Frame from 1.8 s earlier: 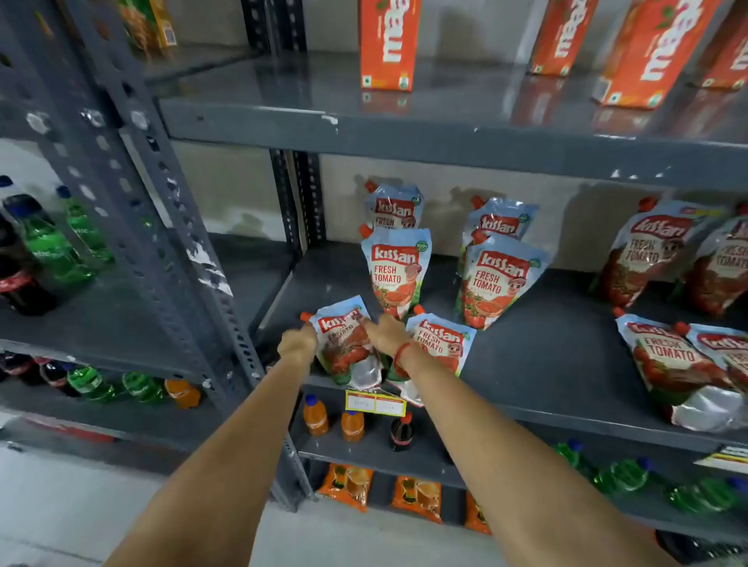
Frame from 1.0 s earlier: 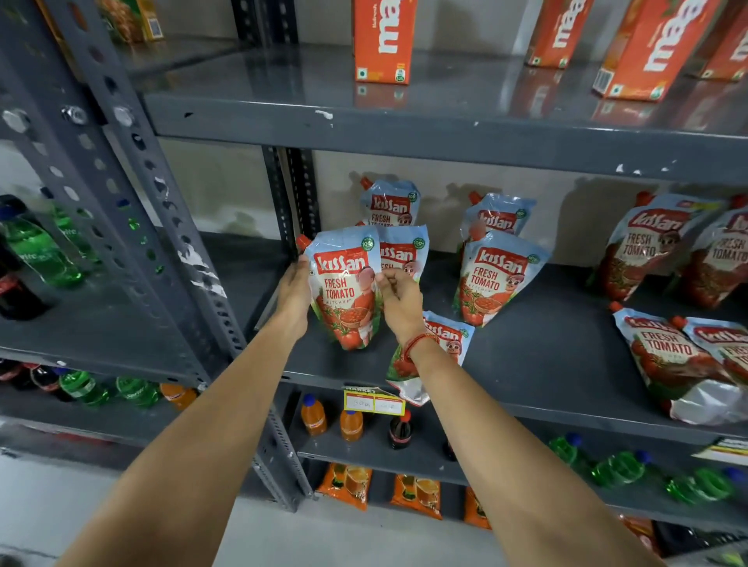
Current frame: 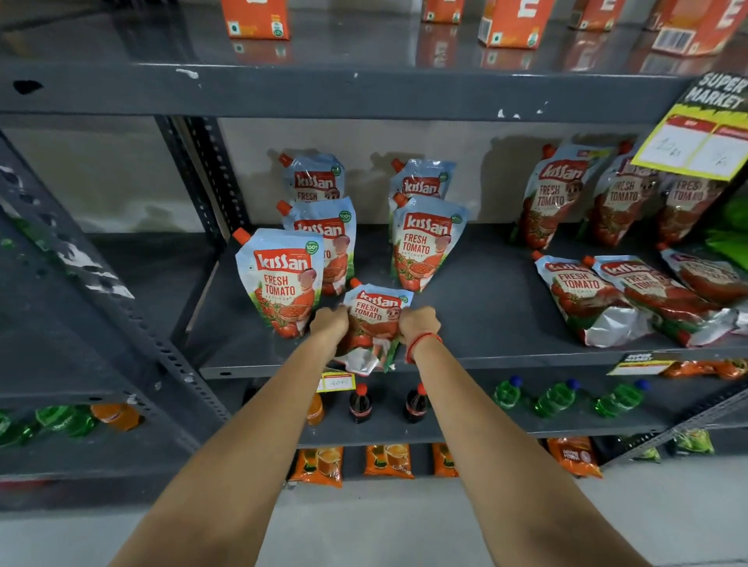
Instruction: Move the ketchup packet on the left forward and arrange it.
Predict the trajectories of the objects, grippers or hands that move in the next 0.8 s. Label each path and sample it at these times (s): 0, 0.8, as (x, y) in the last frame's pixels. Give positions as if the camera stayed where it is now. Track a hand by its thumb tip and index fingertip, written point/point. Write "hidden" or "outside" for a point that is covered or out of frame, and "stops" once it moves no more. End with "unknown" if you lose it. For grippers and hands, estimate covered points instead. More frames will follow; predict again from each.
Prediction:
Kissan ketchup pouch: (372, 326) (389, 282)
left hand: (343, 301)/(336, 315) (357, 268)/(359, 263)
right hand: (404, 309)/(406, 315) (415, 260)/(406, 267)

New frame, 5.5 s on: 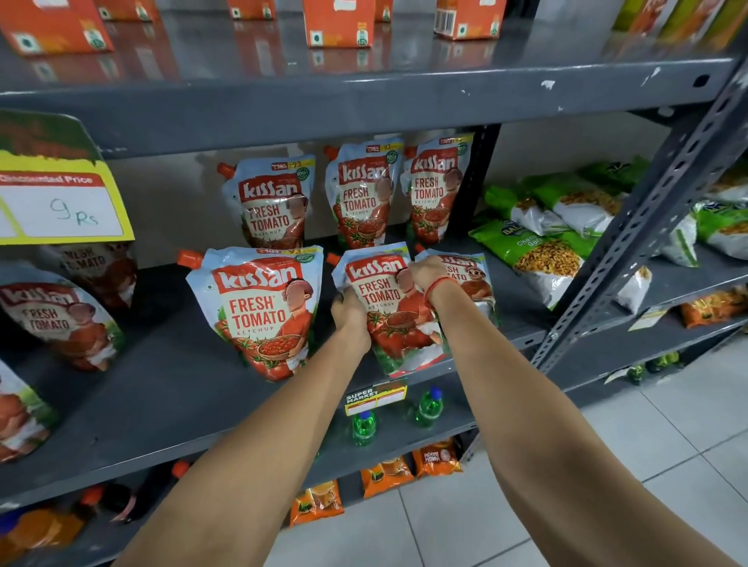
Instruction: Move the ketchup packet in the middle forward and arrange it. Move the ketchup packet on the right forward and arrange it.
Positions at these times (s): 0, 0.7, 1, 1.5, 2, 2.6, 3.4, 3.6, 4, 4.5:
Kissan ketchup pouch with yellow strip: (392, 307) (391, 269) (392, 269) (388, 263) stops
Kissan ketchup pouch with yellow strip: (470, 281) (470, 281) (470, 281) (460, 290) (462, 289) (496, 245) (496, 254) (496, 256) (512, 258) (516, 261)
left hand: (354, 284)/(361, 288) (345, 250)/(346, 249) (354, 272)/(341, 271) (447, 292)/(440, 302) (466, 297)/(447, 301) (489, 244)/(482, 240) (482, 296)/(465, 275) (482, 308)/(462, 286) (484, 321)/(471, 290) (409, 334)/(406, 323)
right hand: (404, 272)/(409, 273) (427, 238)/(421, 236) (433, 237)/(434, 233) (485, 269)/(492, 284) (484, 288)/(476, 291) (528, 234)/(525, 229) (523, 229)/(508, 237) (508, 267)/(500, 270) (521, 271)/(518, 274) (450, 303)/(465, 296)

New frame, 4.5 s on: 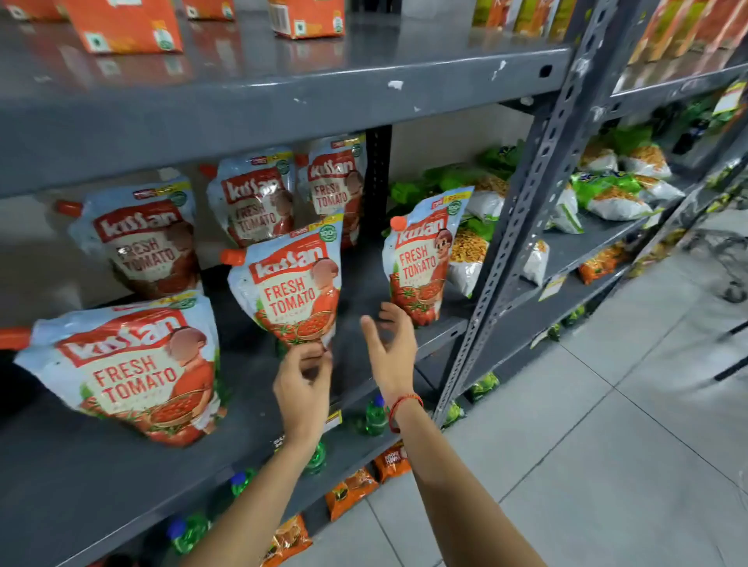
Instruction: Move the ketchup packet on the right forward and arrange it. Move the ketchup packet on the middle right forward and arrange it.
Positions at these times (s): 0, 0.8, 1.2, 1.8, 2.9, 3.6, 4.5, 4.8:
Kissan ketchup pouch with yellow strip: (138, 372) (138, 372) (138, 372) (138, 372) (197, 371) (201, 367) stops
Kissan ketchup pouch with yellow strip: (291, 286) (318, 302) (331, 304) (342, 312) stops
left hand: (329, 357)/(323, 346) (330, 367)/(300, 343) (342, 369)/(310, 344) (140, 454)/(103, 446) (206, 441)/(175, 407) (107, 469)/(77, 440) outside outside
right hand: (366, 316)/(381, 304) (332, 344)/(342, 320) (343, 348)/(356, 321) (205, 420)/(239, 366) (215, 429)/(234, 386) (195, 443)/(233, 400) outside outside

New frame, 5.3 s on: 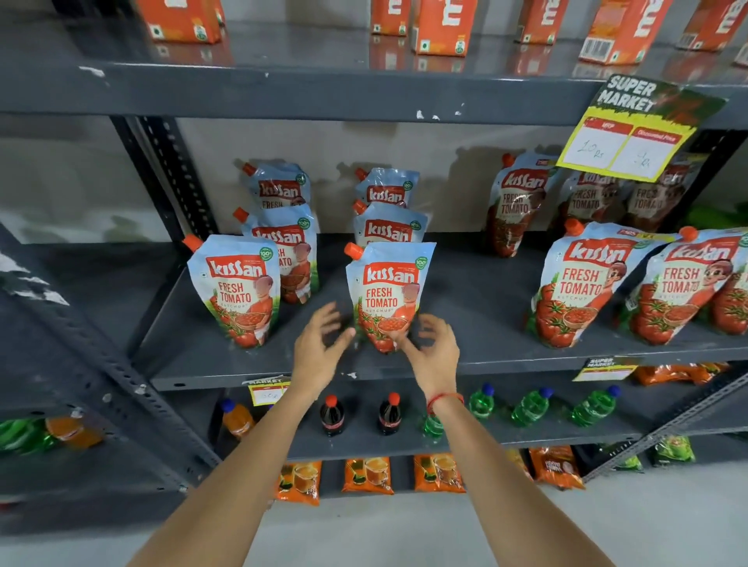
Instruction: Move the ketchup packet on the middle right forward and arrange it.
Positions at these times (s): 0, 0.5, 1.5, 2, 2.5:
Kissan ketchup pouch: (237, 289) (243, 289) (283, 301) (284, 299) (278, 299)
left hand: (353, 331)/(335, 305) (238, 331)/(209, 308) (273, 344)/(258, 323) (271, 346)/(252, 324) (266, 346)/(250, 325)
right hand: (394, 332)/(415, 321) (257, 332)/(288, 290) (286, 336)/(303, 309) (290, 337)/(310, 322) (295, 334)/(308, 324)

